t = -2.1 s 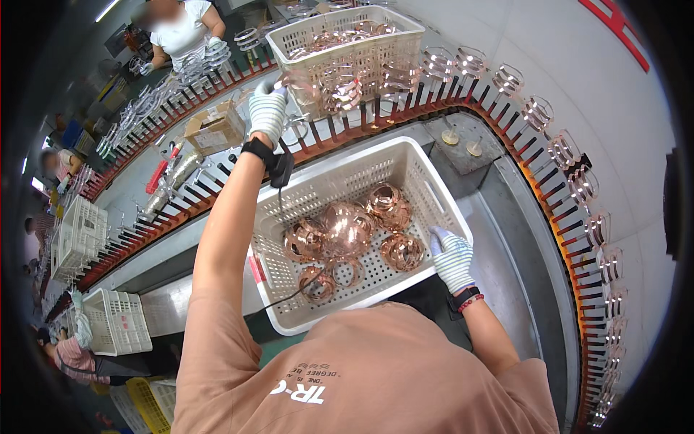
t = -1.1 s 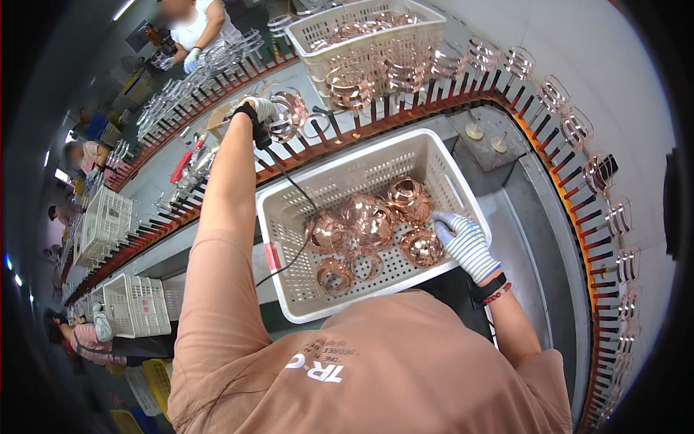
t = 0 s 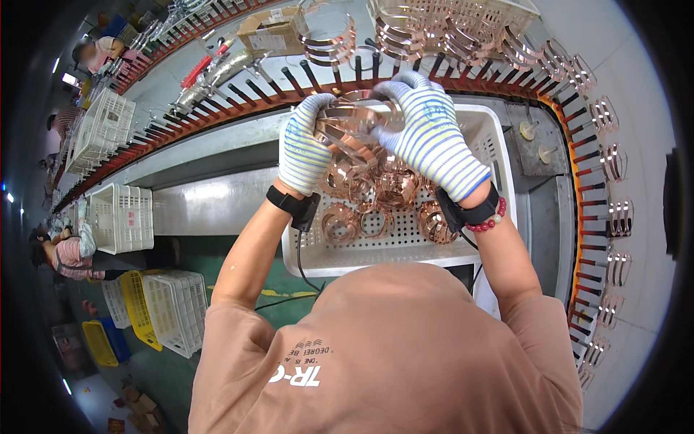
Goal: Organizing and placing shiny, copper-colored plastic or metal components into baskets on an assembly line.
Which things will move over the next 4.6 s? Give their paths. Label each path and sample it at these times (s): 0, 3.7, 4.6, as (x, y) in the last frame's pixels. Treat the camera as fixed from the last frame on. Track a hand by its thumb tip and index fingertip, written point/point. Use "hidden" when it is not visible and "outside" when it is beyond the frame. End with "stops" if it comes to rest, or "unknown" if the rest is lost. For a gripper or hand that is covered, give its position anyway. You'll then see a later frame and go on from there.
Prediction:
bunch of copper rings: (352, 128) (207, 78) (249, 61)
bunch of copper rings: hidden (262, 49) (384, 56)
left hand: (344, 132)/(332, 100) (205, 77)/(214, 77) (233, 49)/(237, 45)
right hand: (383, 126)/(386, 86) (257, 42)/(263, 38) (419, 11)/(402, 3)

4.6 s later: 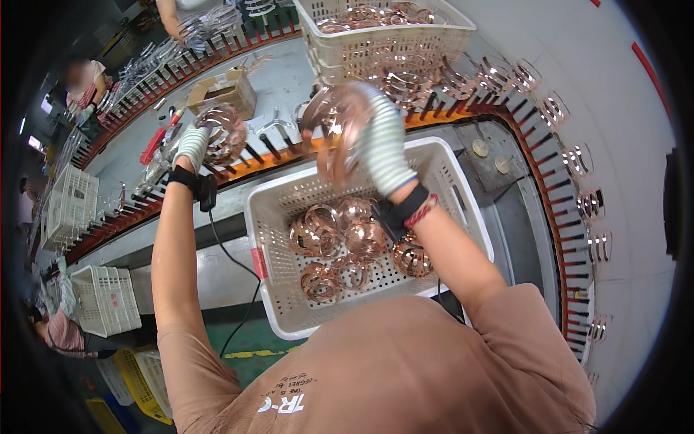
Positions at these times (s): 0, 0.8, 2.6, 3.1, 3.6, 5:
bunch of copper rings: (220, 135) (317, 105) (310, 125) (325, 94) (295, 121) (322, 278)
bunch of copper rings: (337, 132) (412, 78) (435, 90) (468, 79) (501, 78) (458, 137)
left hand: (205, 124)/(208, 119) (304, 89)/(311, 85) (333, 81)/(345, 74) (327, 77)/(325, 88) (308, 98)/(307, 84) (319, 260)/(326, 254)
right hand: (363, 85)/(348, 77) (437, 65)/(435, 60) (478, 88)/(475, 89) (488, 78)/(483, 80) (536, 83)/(522, 74) (469, 132)/(456, 130)

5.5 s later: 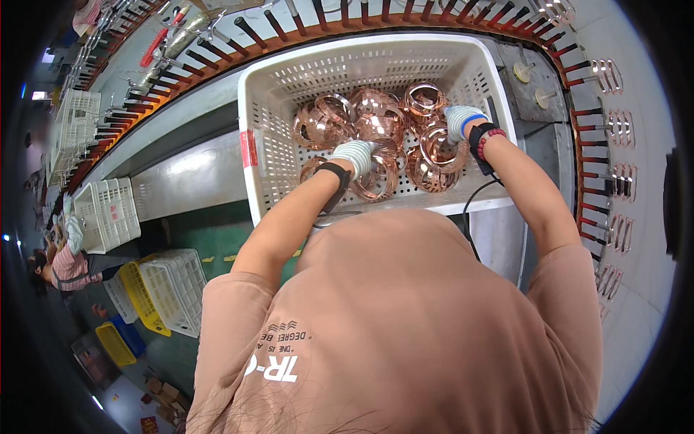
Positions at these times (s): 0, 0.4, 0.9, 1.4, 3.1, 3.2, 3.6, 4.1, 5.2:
bunch of copper rings: (442, 146) (438, 160) stops
bunch of copper rings: hidden hidden hidden outside hidden (577, 30) (559, 82) (437, 74) outside
left hand: (370, 164)/(372, 148) (367, 163)/(363, 152) (410, 136)/(413, 126) outside unknown
right hand: (455, 138)/(451, 117) (464, 143)/(457, 128) (482, 186)/(479, 171) (511, 215)/(511, 198) unknown

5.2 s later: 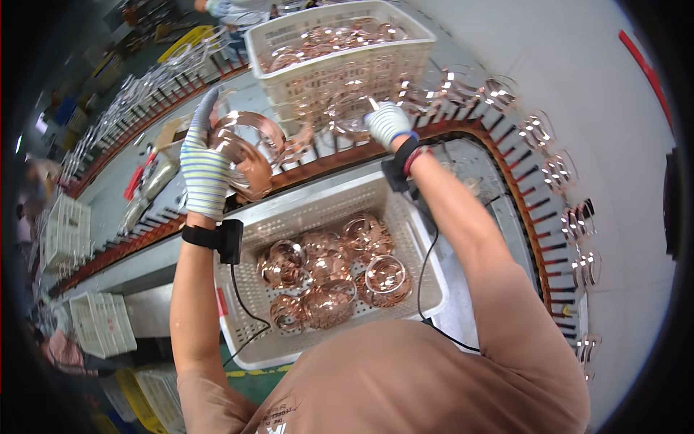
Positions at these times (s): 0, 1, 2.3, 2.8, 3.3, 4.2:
bunch of copper rings: (245, 154) (212, 167) (259, 218) (263, 225) (265, 221) (268, 217)
bunch of copper rings: (352, 112) (419, 112) (358, 108) (389, 106) (438, 85) (402, 101)
left hand: (228, 139)/(218, 101) (190, 163)/(191, 167) (247, 204)/(247, 195) (249, 211)/(248, 201) (250, 207)/(252, 197) (252, 204)/(254, 192)
right hand: (375, 123)/(375, 116) (422, 91)/(419, 85) (358, 89)/(363, 89) (400, 97)/(402, 98) (463, 74)/(454, 63) (420, 101)/(420, 98)

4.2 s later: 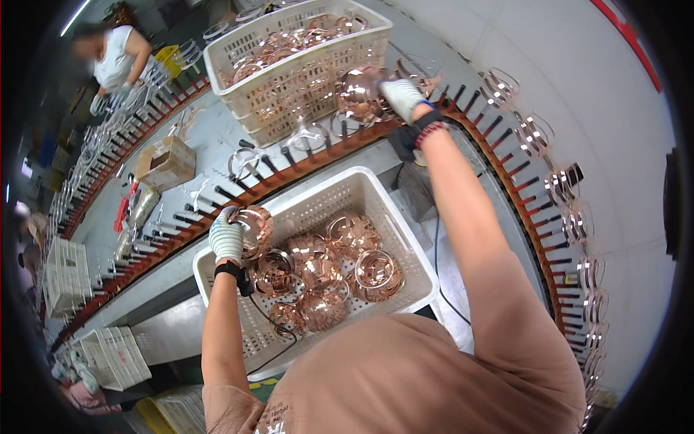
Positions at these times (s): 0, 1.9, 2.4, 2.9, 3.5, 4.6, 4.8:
bunch of copper rings: (250, 231) (250, 243) (293, 244) (286, 190) (299, 217) hidden hidden
bunch of copper rings: (365, 94) (383, 104) (472, 89) (407, 118) (360, 141) hidden hidden
left hand: (232, 221)/(233, 209) (235, 234)/(232, 222) (274, 235)/(260, 220) (264, 194)/(262, 192) (280, 216)/(276, 209) (323, 257)/(315, 246) (314, 270)/(307, 261)
right hand: (383, 91)/(383, 88) (403, 95)/(401, 85) (331, 157)/(314, 151) (345, 184)/(334, 191) (354, 173)/(344, 179) (376, 258)/(372, 253) (382, 290)/(379, 285)

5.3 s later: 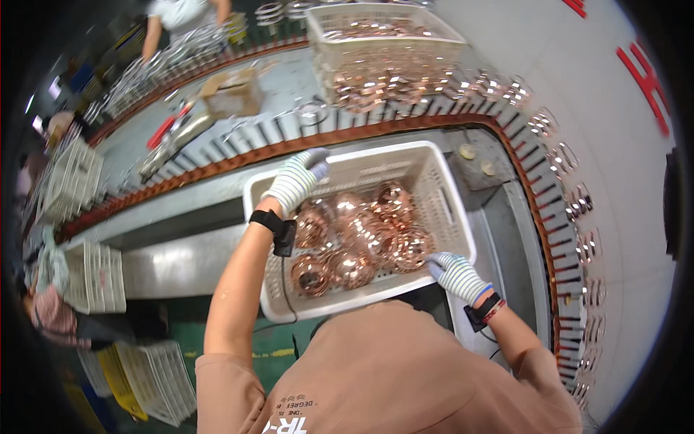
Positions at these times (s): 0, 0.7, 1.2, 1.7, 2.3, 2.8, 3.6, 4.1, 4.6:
bunch of copper rings: hidden (348, 59) (322, 93) (354, 57) (218, 143) (210, 226) (235, 98) (225, 122) (288, 104)
bunch of copper rings: hidden hidden hidden hidden (371, 80) (289, 56) (264, 218) (261, 207) (255, 221)
pronged metal holder: hidden hidden hidden hidden hidden (284, 66) (284, 217) (225, 223) (225, 223)
left hand: (325, 167)/(327, 155) (348, 42)/(351, 39) (310, 88)/(306, 90) (353, 32)/(343, 31) (200, 131)/(203, 127) (200, 213)/(200, 208) (206, 107)/(203, 105) (211, 128)/(206, 127) (278, 96)/(282, 103)
right hand: (433, 268)/(431, 261) (458, 256)/(458, 246) (452, 255)/(452, 246) (453, 257)/(452, 247) (375, 86)/(375, 85) (307, 52)/(301, 48) (249, 201)/(245, 196) (265, 190)/(256, 181) (258, 202)/(253, 198)

